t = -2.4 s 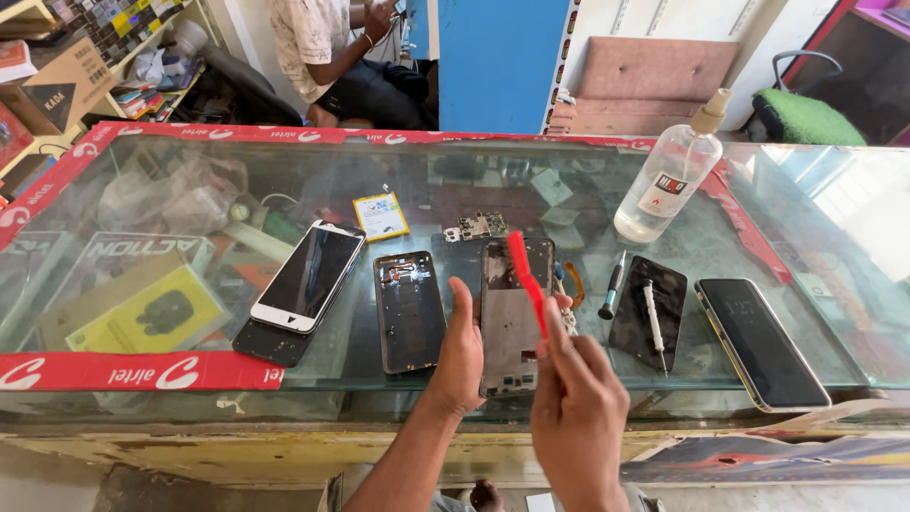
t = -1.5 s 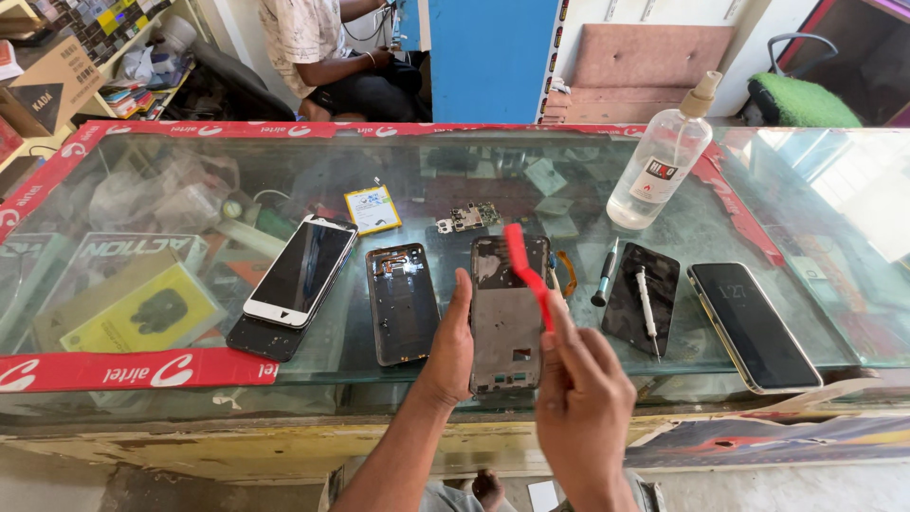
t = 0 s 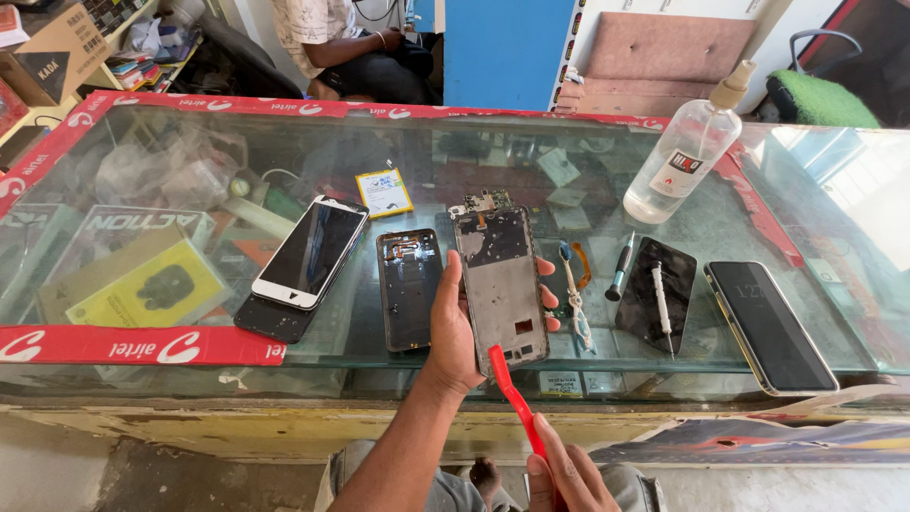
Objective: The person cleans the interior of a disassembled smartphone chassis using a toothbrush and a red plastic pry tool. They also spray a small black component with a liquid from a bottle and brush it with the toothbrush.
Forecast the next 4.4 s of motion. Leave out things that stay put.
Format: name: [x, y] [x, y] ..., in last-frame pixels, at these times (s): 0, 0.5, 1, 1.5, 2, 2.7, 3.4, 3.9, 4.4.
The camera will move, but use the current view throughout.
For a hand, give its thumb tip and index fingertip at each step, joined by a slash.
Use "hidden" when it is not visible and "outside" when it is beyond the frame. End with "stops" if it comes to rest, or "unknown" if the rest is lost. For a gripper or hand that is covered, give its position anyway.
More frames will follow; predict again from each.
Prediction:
red plastic brush: [520, 408] [523, 395] [534, 388] [525, 299] [566, 267] hidden hidden hidden [525, 389]
left hand: [446, 248]/[542, 264] [454, 254]/[537, 260] [458, 255]/[537, 251] stops
right hand: [535, 453]/[546, 415] [541, 436]/[553, 402] [549, 439]/[561, 400] [540, 353]/[550, 307] [574, 322]/[581, 273] [677, 407]/[690, 375] [727, 382]/[723, 343] [708, 422]/[695, 379] [553, 433]/[560, 389]

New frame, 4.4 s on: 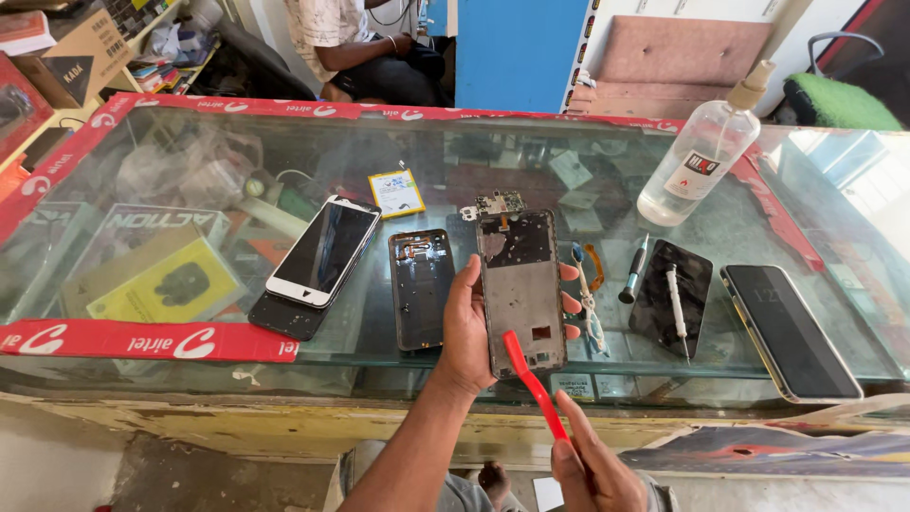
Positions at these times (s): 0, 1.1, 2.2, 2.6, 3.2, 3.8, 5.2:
gray metal phone chassis: [520, 292] [523, 289] [510, 287] [518, 285] [517, 279] [491, 292] [504, 288]
red plastic brush: [536, 390] [559, 330] [555, 399] [552, 359] [547, 357] [529, 389] [534, 409]
left hand: [471, 254]/[552, 252] [475, 253]/[554, 256] [493, 268]/[512, 228] [513, 269]/[508, 229] [520, 275]/[504, 230] [451, 252]/[519, 252] [453, 246]/[535, 247]
right hand: [564, 434]/[571, 390] [574, 385]/[585, 340] [586, 465]/[590, 427] [577, 420]/[585, 378] [570, 419]/[580, 375] [559, 441]/[560, 397] [581, 455]/[586, 410]

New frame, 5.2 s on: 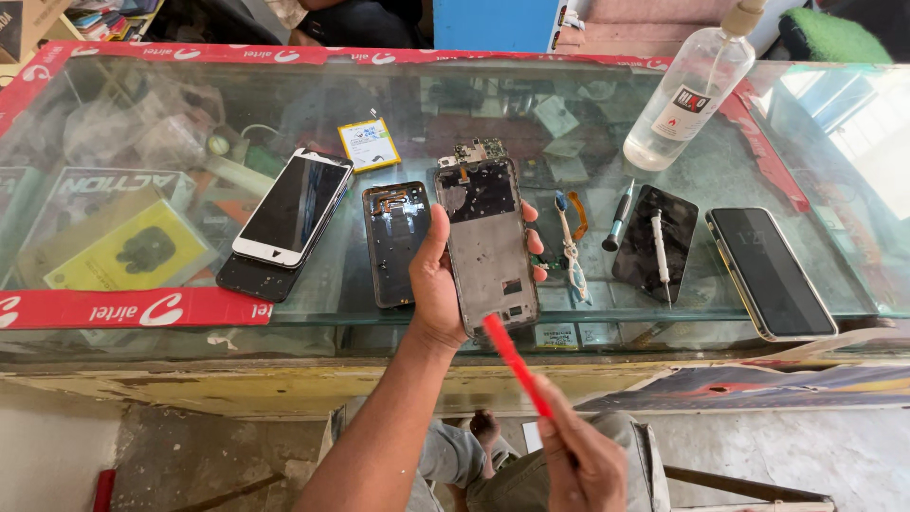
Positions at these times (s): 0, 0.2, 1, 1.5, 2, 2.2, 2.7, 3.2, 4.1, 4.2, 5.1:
gray metal phone chassis: [486, 246] [490, 247] [487, 243] [484, 246] [481, 245] [480, 245] [487, 247] [492, 269] [503, 315] [498, 319] [501, 234]
red plastic brush: [519, 370] [601, 338] [513, 280] [526, 276] [597, 302] [557, 335] [522, 336] [567, 384] [616, 343] [611, 344] [607, 246]
left hand: [431, 202]/[520, 202] [432, 203]/[523, 206] [435, 205]/[525, 209] [433, 206]/[518, 206] [425, 203]/[513, 203] [423, 203]/[511, 202] [422, 203]/[524, 202] [455, 221]/[519, 210] [482, 320]/[454, 268] [477, 321]/[446, 275] [473, 230]/[478, 188]
right hand: [565, 414]/[571, 370] [614, 400]/[614, 359] [513, 315]/[521, 313] [514, 318]/[520, 326] [562, 361]/[559, 356] [548, 388]/[544, 391] [542, 383]/[536, 414] [502, 408]/[551, 420] [539, 395]/[570, 407] [533, 397]/[567, 410] [619, 259]/[624, 250]

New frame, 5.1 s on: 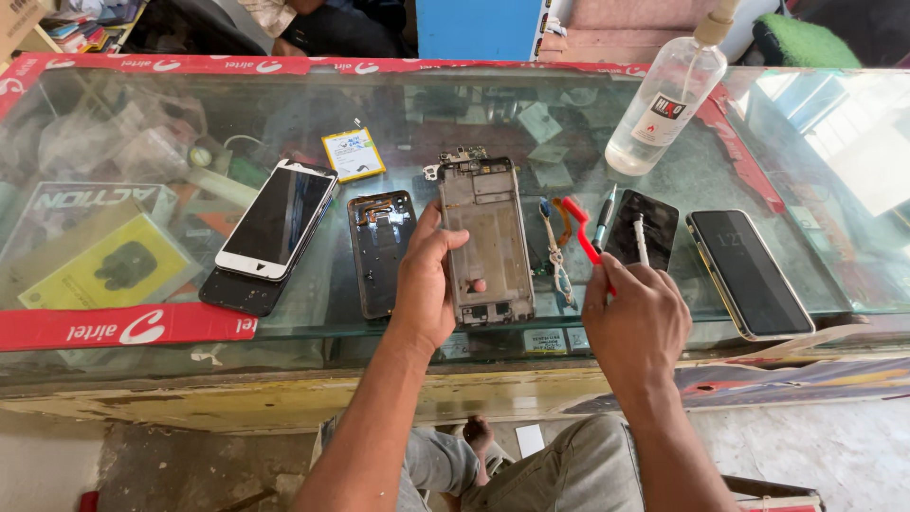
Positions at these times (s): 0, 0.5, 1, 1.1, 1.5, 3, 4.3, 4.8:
gray metal phone chassis: [485, 242] [464, 248] [479, 255] [474, 257] [474, 259] [458, 264] [479, 244] [479, 244]
red plastic brush: [589, 250] [570, 242] [581, 257] stops
white and blue toothbrush: [556, 255] [550, 252] [512, 240] [478, 255] [476, 265] [622, 264] [637, 264] [637, 264]
left hand: [457, 238]/[461, 196] [436, 227]/[466, 193] [425, 211]/[515, 222] [418, 211]/[518, 225] [417, 217]/[503, 216] [443, 249]/[427, 226] [462, 231]/[462, 212] [514, 236]/[521, 242]
right hand: [601, 263]/[606, 254] [566, 279]/[579, 244] [517, 294]/[531, 249] [511, 289]/[521, 255] [508, 291]/[510, 289] [620, 280]/[631, 273] [532, 322]/[530, 303] [594, 313]/[602, 297]

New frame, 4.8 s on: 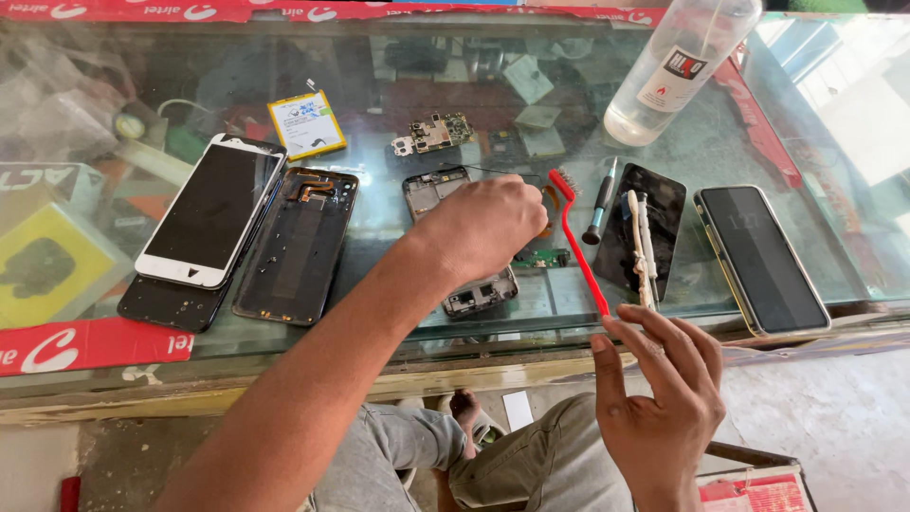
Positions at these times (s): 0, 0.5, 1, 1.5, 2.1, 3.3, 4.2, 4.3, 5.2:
clear spray bottle: [682, 61] [682, 61] [682, 61] [682, 61] [777, 18] [490, 424] [489, 467] [492, 476] outside
small black speaker module: [533, 242] [553, 255] [559, 327] [466, 274] [441, 246] [462, 277] [461, 278] [459, 279] [490, 344]
left hand: [506, 229]/[515, 235] [532, 246]/[551, 240] [549, 367]/[555, 349] [472, 283]/[449, 219] [444, 270]/[430, 199] [450, 296]/[462, 228] [445, 298]/[459, 227] [450, 302]/[457, 229] [479, 364]/[483, 382]
right hand: [601, 333]/[612, 317] [607, 354]/[621, 329] [583, 380]/[583, 344] [622, 304]/[644, 269] [712, 29]/outside [468, 378]/[484, 257] [466, 425]/[487, 305] [469, 433]/[492, 311] [494, 457]/[585, 336]

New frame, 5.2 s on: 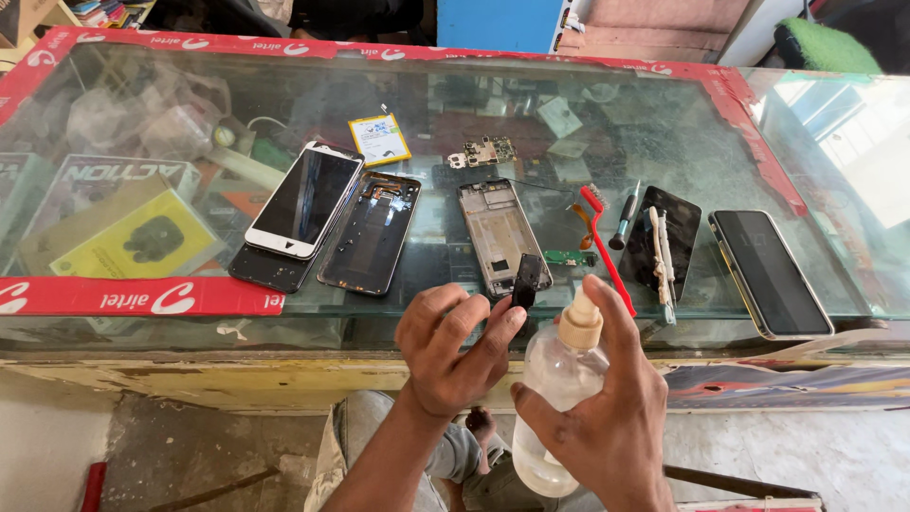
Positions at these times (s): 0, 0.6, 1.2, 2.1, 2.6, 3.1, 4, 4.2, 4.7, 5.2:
white and blue toothbrush: [660, 266] [660, 266] [660, 266] [662, 257] [681, 247] [551, 291] [583, 264] [590, 293] [579, 278] [555, 287]
clear spray bottle: [559, 395] [572, 409] [719, 79] [676, 86] stops
small black speaker module: [525, 282] [533, 275] [480, 217] [498, 219] [502, 226] [513, 232] [521, 251] [521, 254] [519, 246] [516, 244]
left hand: [514, 301]/[519, 307] [523, 293]/[533, 295] [475, 224]/[460, 170] [497, 245]/[490, 175] [501, 252]/[495, 192] [501, 261]/[506, 227] [511, 277]/[518, 244] [510, 282]/[517, 249] [506, 275]/[513, 243] [503, 275]/[509, 239]
right hand: [522, 386]/[598, 279] [525, 411]/[588, 309] [707, 71]/outside [641, 284]/[663, 274] [673, 271]/[688, 248] [563, 291]/[564, 286] [606, 279]/[607, 273] [608, 292]/[607, 286] [599, 280]/[598, 271] [579, 299]/[576, 292]

